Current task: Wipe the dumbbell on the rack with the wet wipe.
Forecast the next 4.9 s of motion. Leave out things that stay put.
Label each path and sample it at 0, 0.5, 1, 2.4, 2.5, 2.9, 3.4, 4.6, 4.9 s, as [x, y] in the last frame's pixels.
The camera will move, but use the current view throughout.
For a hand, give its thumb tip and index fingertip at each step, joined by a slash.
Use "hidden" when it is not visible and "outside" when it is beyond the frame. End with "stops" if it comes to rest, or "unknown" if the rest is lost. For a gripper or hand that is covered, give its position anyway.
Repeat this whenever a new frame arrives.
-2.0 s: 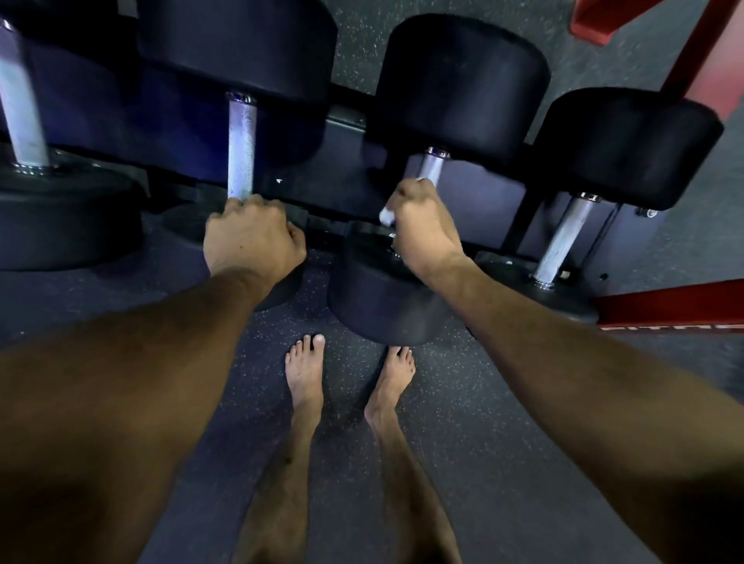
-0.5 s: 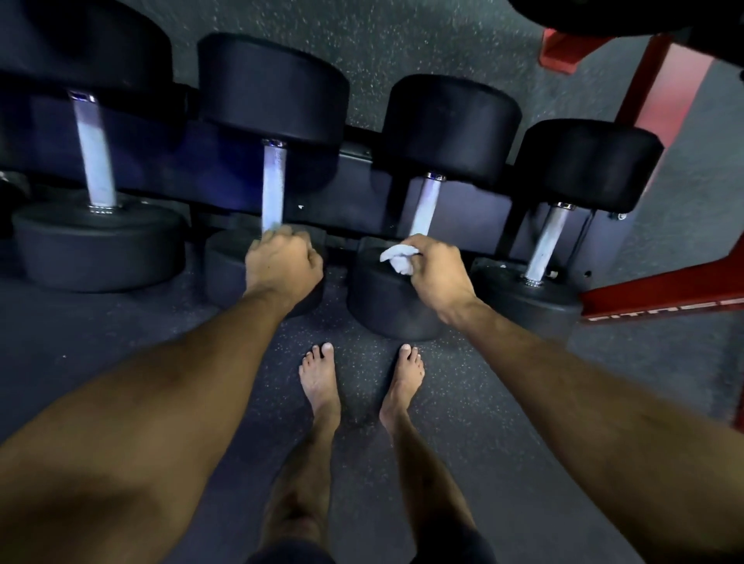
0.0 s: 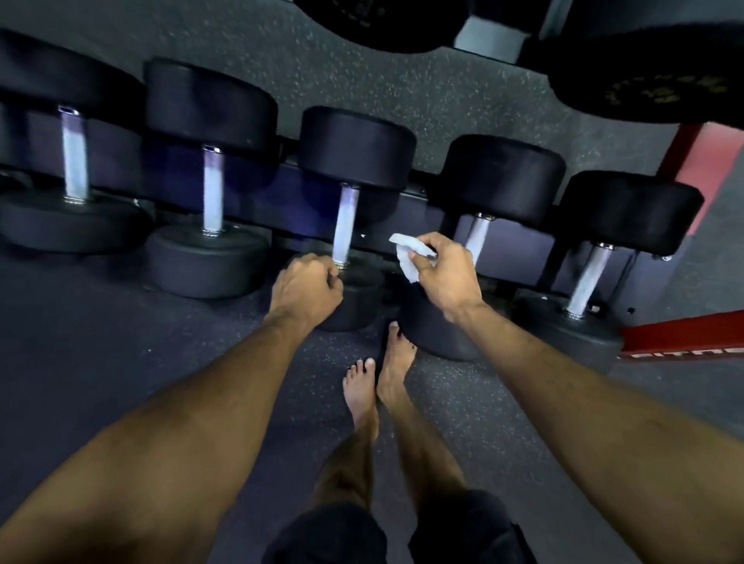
white wet wipe: [408, 254] [339, 237] [332, 223] [334, 238] [331, 240] [330, 246] [333, 255] [359, 204] [355, 238]
left hand: [333, 280]/[335, 275] [269, 257]/[275, 252] [250, 241]/[247, 242] [259, 243]/[235, 246] stops
right hand: [416, 252]/[411, 249] [355, 241]/[344, 235] [342, 241]/[346, 237] [339, 255]/[337, 252] [337, 255]/[330, 249] [339, 258]/[340, 257] [348, 260]/[339, 257] [367, 204]/[370, 206] [359, 237]/[358, 236]

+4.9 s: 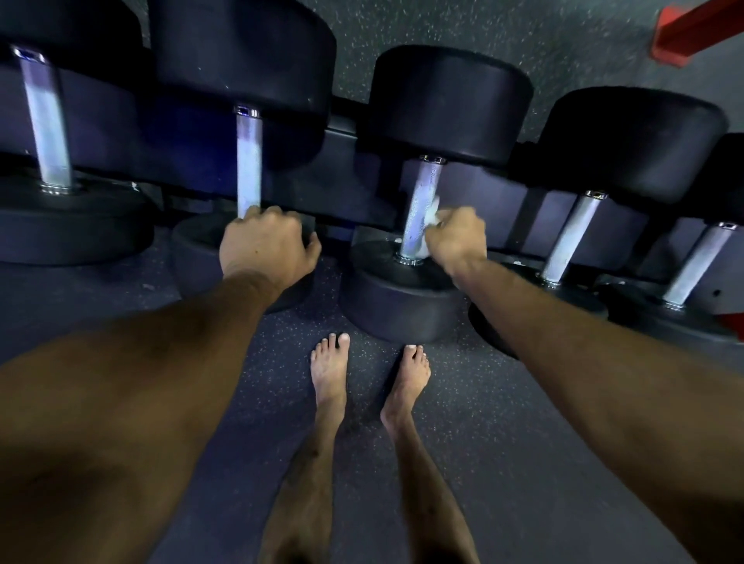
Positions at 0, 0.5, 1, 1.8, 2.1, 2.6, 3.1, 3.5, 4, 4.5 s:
white wet wipe: [429, 224] [428, 224] [414, 191] [409, 212] [416, 232] [428, 225] [412, 201] [410, 188] [408, 172] [386, 256]
right hand: [437, 224]/[431, 222] [430, 208]/[413, 229] [454, 166]/[429, 166] [434, 181]/[410, 186] [429, 221]/[416, 225] [426, 231]/[428, 225] [426, 236]/[417, 221] [406, 243]/[403, 236] [406, 221]/[407, 210] [400, 250]/[389, 249]

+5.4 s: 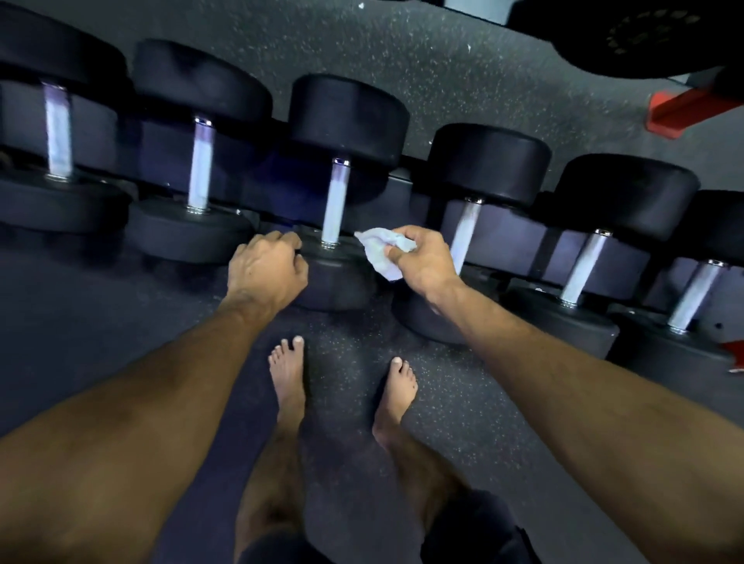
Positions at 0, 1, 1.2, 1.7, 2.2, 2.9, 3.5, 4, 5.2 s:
white wet wipe: [382, 250] [306, 188] [327, 193] [323, 218] [319, 223] [319, 200] [315, 216] [327, 204] [336, 221]
left hand: [295, 259]/[293, 245] [242, 221]/[230, 219] [240, 222]/[225, 224] stops
right hand: [386, 248]/[383, 241] [325, 197]/[315, 192] [336, 217]/[336, 207] [327, 242]/[328, 228] [330, 229]/[324, 230] [336, 211]/[329, 206] [320, 223]/[323, 221] [343, 220]/[334, 210] [342, 230]/[337, 236]

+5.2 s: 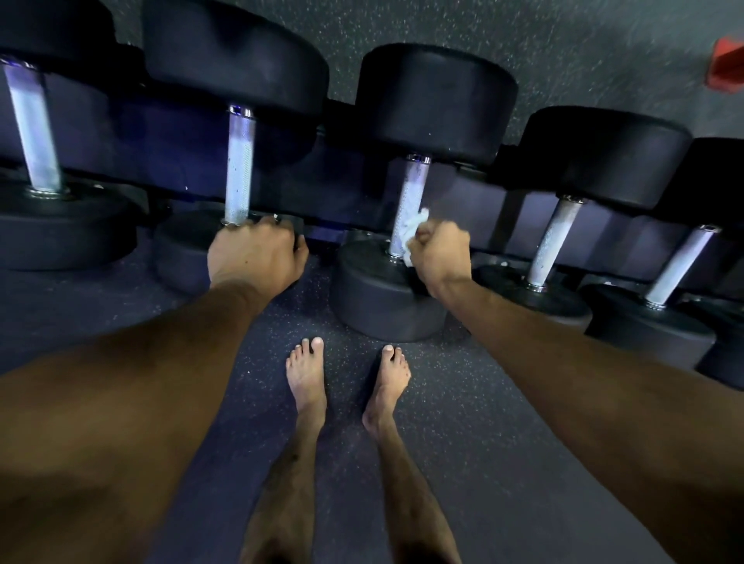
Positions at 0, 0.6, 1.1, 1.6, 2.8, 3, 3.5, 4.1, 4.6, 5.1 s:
white wet wipe: [414, 234] [418, 219] [403, 187] [394, 190] [396, 184] [399, 196] [396, 205] [391, 215] [395, 197] [428, 186]
right hand: [420, 243]/[416, 252] [428, 219]/[418, 214] [428, 174]/[410, 173] [430, 164]/[407, 166] [415, 207]/[410, 201] [401, 249]/[404, 255] [387, 216]/[391, 206] [405, 238]/[400, 238] [417, 224]/[405, 206] [432, 199]/[428, 196]

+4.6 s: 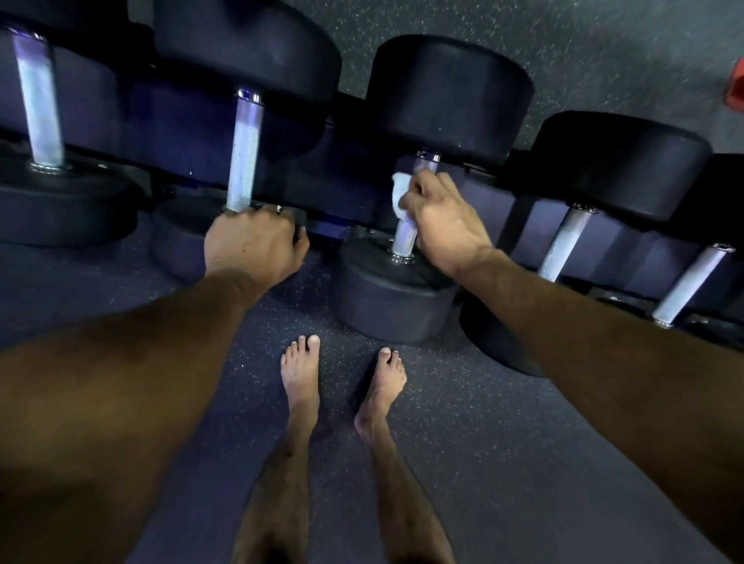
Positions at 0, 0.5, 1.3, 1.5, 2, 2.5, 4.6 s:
white wet wipe: [401, 194] [435, 185] [412, 189] [414, 228] [335, 238] [224, 159] [215, 124]
left hand: [298, 230]/[273, 237] [298, 229]/[273, 234] [298, 231]/[276, 236] [294, 234]/[272, 239] [226, 237]/[229, 221] [78, 204]/[83, 183] [99, 179]/[82, 181]
right hand: [421, 224]/[411, 205] [439, 199]/[435, 196] [432, 177]/[411, 177] [417, 217]/[410, 228] [340, 245]/[335, 229] [225, 152]/[223, 144] [222, 164]/[229, 163]

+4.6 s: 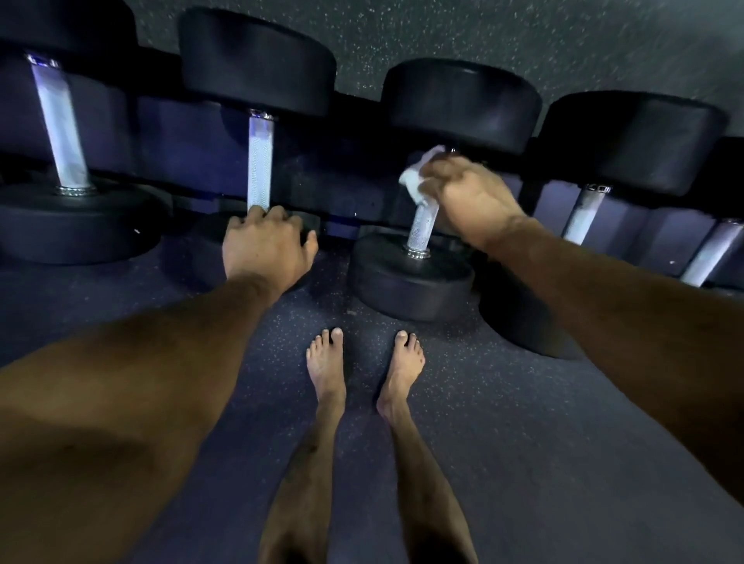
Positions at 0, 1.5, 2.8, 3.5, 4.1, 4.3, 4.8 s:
white wet wipe: [417, 178] [433, 189] [418, 184] [427, 216] [420, 188] [426, 171] [419, 185]
right hand: [425, 214]/[423, 210] [450, 180]/[450, 173] [442, 158]/[415, 157] [440, 217]/[432, 218] [425, 211]/[426, 206] [423, 221]/[421, 220] [407, 232]/[406, 221]

